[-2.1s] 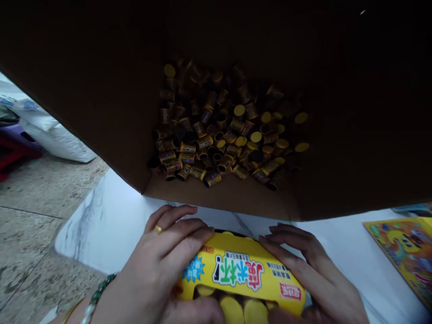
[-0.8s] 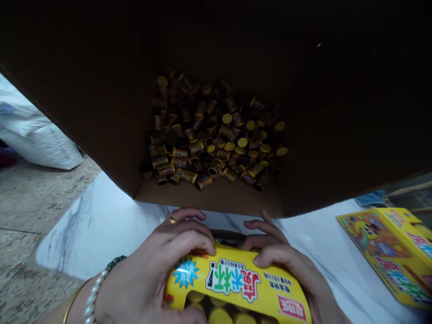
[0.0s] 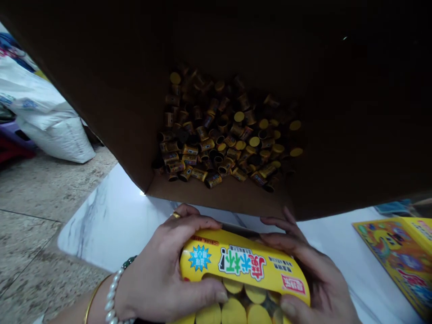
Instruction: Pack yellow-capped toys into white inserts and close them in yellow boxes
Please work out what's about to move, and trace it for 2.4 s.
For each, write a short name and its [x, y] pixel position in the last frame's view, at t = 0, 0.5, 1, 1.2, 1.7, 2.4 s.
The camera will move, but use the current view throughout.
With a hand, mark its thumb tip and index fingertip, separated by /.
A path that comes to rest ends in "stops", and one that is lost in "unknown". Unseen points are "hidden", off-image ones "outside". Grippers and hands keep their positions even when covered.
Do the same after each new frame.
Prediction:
yellow window box of toys: [242, 283] [238, 272] [238, 288] [238, 295] [233, 291] [234, 281]
left hand: [228, 295]/[222, 227] [217, 289]/[209, 232] [211, 277]/[210, 233] [210, 267]/[209, 234] [202, 249]/[202, 232] [199, 244]/[204, 228]
right hand: [276, 301]/[266, 241] [272, 296]/[260, 247] [271, 302]/[260, 252] [274, 292]/[260, 250] [273, 280]/[267, 240] [276, 289]/[268, 246]

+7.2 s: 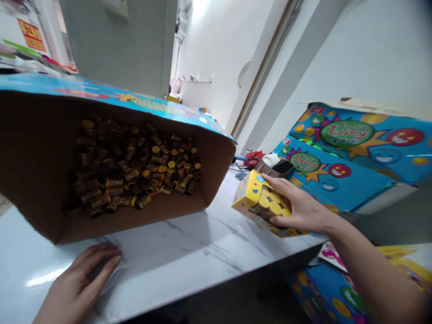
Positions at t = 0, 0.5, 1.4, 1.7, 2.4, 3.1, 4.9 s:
yellow window box of toys: [269, 205] [195, 245] [189, 243] [190, 242] [184, 242] [192, 238] [236, 246]
right hand: [270, 214]/[261, 177] [202, 275]/[188, 223] [206, 244]/[197, 223] [209, 243]/[199, 221] [194, 261]/[191, 218] [201, 254]/[193, 216] [270, 213]/[283, 199]

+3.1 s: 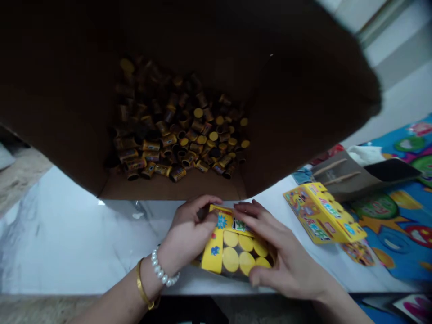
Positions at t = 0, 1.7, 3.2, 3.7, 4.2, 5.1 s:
yellow window box of toys: [236, 243] [294, 270] [288, 264] [289, 263] [287, 265] [287, 260]
left hand: [214, 213]/[223, 205] [292, 280]/[260, 280] [280, 280]/[259, 282] [275, 279]/[257, 279] [279, 281]/[255, 279] [283, 301]/[269, 288]
right hand: [250, 274]/[240, 214] [350, 237]/[382, 225] [324, 225]/[346, 203] [328, 234]/[352, 204] [330, 221]/[365, 203] [288, 288]/[309, 223]

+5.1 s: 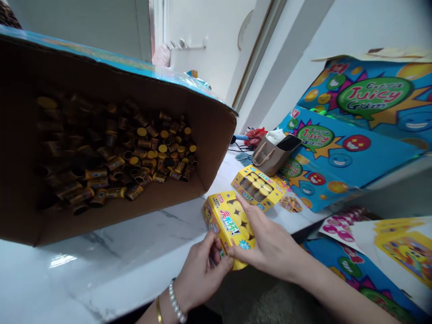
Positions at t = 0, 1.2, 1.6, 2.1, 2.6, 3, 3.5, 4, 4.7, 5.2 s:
yellow window box of toys: [231, 227] [235, 236] [239, 233] [230, 230] [239, 231] [237, 233] [237, 233] [254, 223] [265, 172] [267, 173]
left hand: [233, 258]/[225, 255] [211, 245]/[197, 218] [216, 246]/[202, 220] [197, 244]/[191, 218] [238, 289]/[237, 251] [224, 233]/[226, 227] [232, 197]/[235, 197] [240, 168]/[239, 182] [241, 161]/[237, 169] [236, 170]/[234, 168]
right hand: [233, 247]/[238, 194] [255, 253]/[227, 209] [233, 249]/[233, 200] [251, 235]/[221, 229] [238, 224]/[247, 193] [234, 224]/[237, 199] [250, 214]/[250, 215] [255, 226]/[257, 207] [262, 170]/[264, 150] [260, 164]/[265, 149]

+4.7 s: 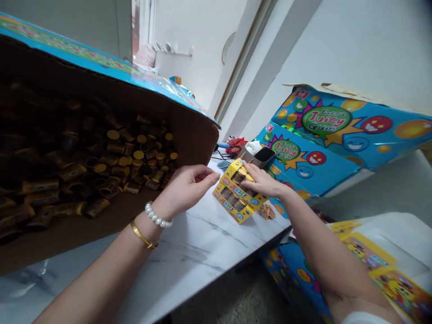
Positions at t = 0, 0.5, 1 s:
left hand: [222, 175]/[218, 182] [217, 188]/[215, 183] outside
right hand: [242, 181]/[244, 161] [240, 176]/[245, 160] [240, 185]/[233, 174]

